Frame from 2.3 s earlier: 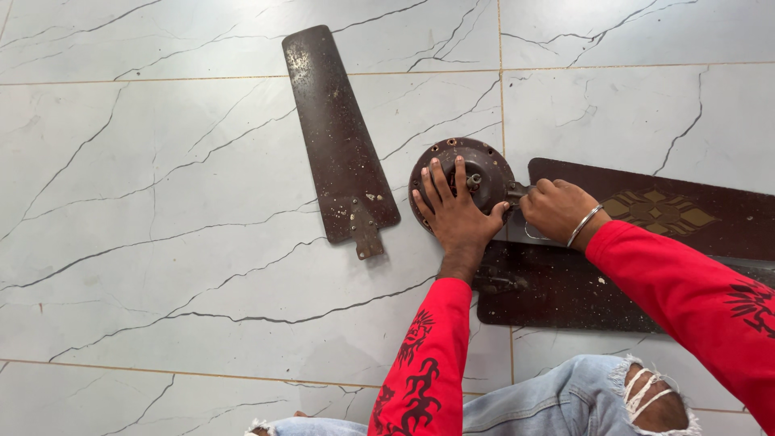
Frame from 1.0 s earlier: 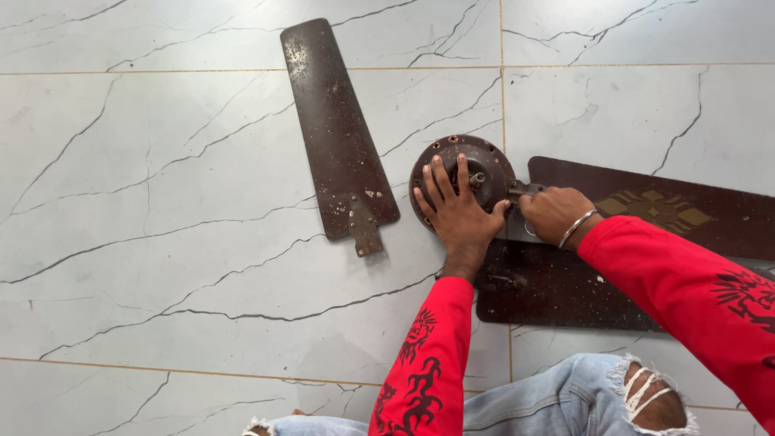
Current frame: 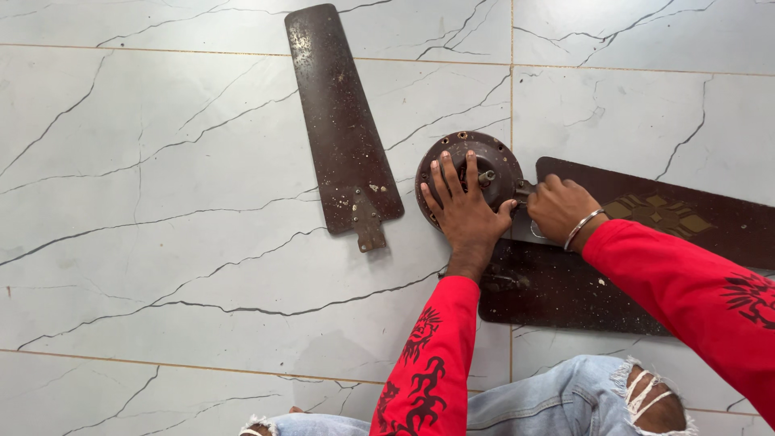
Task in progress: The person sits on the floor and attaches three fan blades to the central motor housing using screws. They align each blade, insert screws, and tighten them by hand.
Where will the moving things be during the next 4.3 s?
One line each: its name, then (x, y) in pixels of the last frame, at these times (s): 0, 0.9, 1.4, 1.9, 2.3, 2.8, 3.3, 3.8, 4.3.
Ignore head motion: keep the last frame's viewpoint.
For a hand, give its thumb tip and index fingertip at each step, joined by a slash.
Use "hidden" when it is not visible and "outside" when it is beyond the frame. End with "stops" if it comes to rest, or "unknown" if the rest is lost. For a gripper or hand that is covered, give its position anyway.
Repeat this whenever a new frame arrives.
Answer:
round brown fan motor housing: (469, 183) (469, 183) (469, 183) (465, 183) (465, 182) (463, 183) (460, 185) (463, 199) (466, 199)
brown fan blade with gold emblem: (660, 216) (660, 216) (661, 215) (671, 213) (675, 215) (672, 205) (670, 196) (618, 80) (474, 25)
small screwdriver: hidden hidden (586, 243) (592, 244) (592, 242) (594, 241) (595, 240) (601, 225) (604, 213)
left hand: (514, 203)/(469, 152) (511, 202)/(468, 150) (501, 197)/(457, 145) (488, 185)/(452, 146) (489, 185)/(452, 148) (487, 186)/(449, 149) (485, 185)/(446, 150) (470, 222)/(441, 188) (473, 238)/(453, 204)
right hand: (540, 212)/(551, 205) (546, 191)/(541, 212) (556, 221)/(561, 225) (551, 224)/(570, 242) (553, 220)/(573, 241) (554, 222)/(576, 239) (557, 217)/(577, 236) (568, 204)/(585, 223) (576, 198)/(586, 213)

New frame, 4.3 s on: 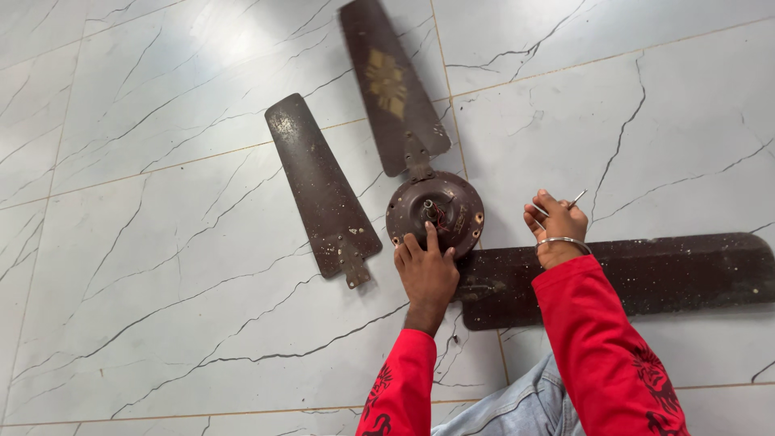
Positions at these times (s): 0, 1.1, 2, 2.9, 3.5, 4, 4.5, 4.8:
round brown fan motor housing: (435, 217) (456, 214) (449, 223) (449, 223) (436, 225) (440, 231) (443, 229) (446, 232)
brown fan blade with gold emblem: (386, 82) (379, 113) (379, 113) (379, 113) (362, 117) (385, 98) stops
paint-speckled brown fan blade: (620, 279) (620, 279) (658, 297) (674, 274) (681, 271) (674, 257) (654, 252) (653, 250)
small screwdriver: (574, 201) (634, 234) (607, 251) hidden hidden hidden hidden hidden
left hand: (452, 250)/(427, 223) (455, 282)/(431, 257) (474, 292)/(472, 283) (492, 254)/(498, 247) (460, 225)/(422, 197) (466, 248)/(432, 206) (470, 246)/(441, 212) (474, 249)/(454, 226)
right hand: (542, 193)/(557, 204) (592, 231)/(609, 246) (573, 246)/(593, 264) (517, 281)/(516, 252) (522, 269)/(531, 257) (519, 257)/(535, 247) (505, 252)/(513, 239) (504, 251)/(511, 236)

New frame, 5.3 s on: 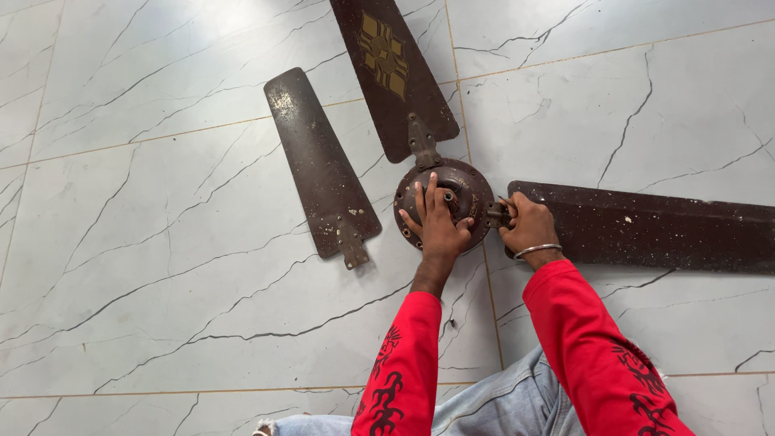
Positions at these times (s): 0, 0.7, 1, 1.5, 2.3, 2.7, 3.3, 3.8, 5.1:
left hand: (471, 224)/(454, 198) (473, 222)/(456, 197) (474, 222)/(457, 197) (474, 222)/(456, 195) (475, 222)/(456, 194) (475, 222)/(456, 194) (486, 221)/(457, 194) (490, 216)/(454, 185) (489, 210)/(451, 190)

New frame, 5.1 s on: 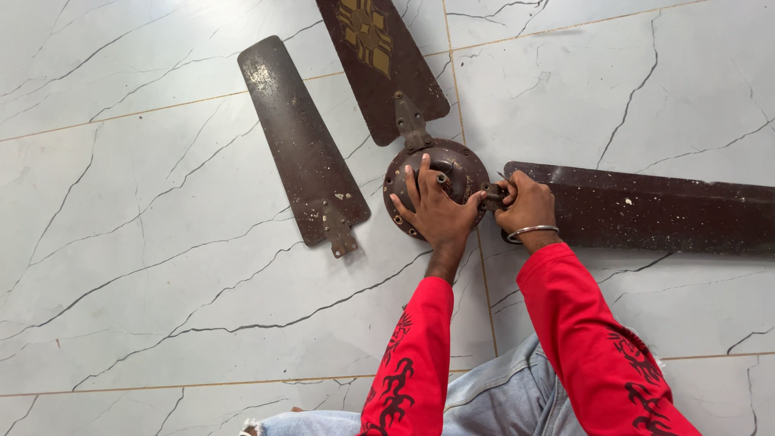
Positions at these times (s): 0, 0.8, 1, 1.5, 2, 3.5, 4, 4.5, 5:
brown fan blade with gold emblem: (367, 33) (368, 35) (370, 37) (365, 37) (366, 40) (363, 49) stops
right hand: (502, 206)/(511, 197) (498, 209)/(509, 196) (493, 209)/(508, 197) (489, 213)/(512, 198) (488, 212)/(513, 198) (480, 293)/(469, 283) (461, 319)/(457, 304) (515, 225)/(515, 215) (501, 187)/(499, 178)

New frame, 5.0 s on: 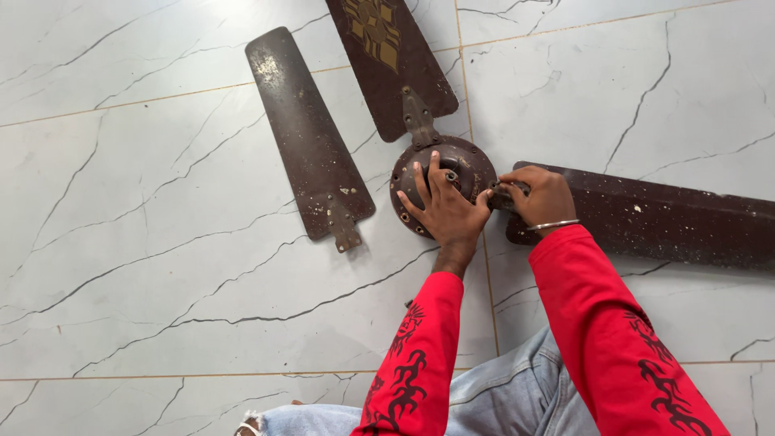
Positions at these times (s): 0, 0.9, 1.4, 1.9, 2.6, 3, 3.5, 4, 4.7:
small screwdriver: hidden hidden hidden hidden hidden hidden (552, 174) (539, 171) (524, 176)
right hand: (504, 184)/(503, 174) (499, 188)/(496, 177) (505, 180)/(500, 167) (499, 184)/(503, 181) (496, 182)/(503, 182) (498, 180)/(501, 173) (546, 175)/(545, 167) (534, 172)/(542, 164) (513, 178)/(518, 166)

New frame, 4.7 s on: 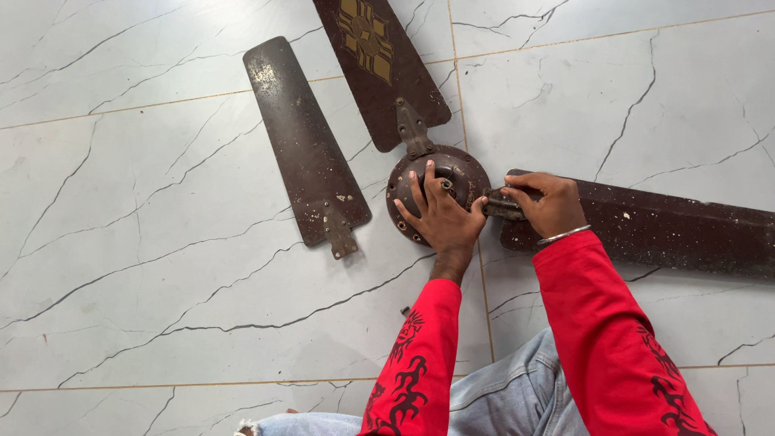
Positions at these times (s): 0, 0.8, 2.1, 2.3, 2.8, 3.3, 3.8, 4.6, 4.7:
small screwdriver: (515, 188) (509, 184) (512, 186) (510, 186) (652, 156) (584, 173) (523, 189) (513, 187) (513, 187)
right hand: (504, 190)/(509, 177) (497, 181)/(509, 183) (502, 183)/(516, 183) (500, 183)/(513, 185) (660, 136)/(658, 141) (709, 159)/(713, 156) (522, 188)/(525, 177) (514, 189)/(511, 178) (513, 191)/(511, 179)

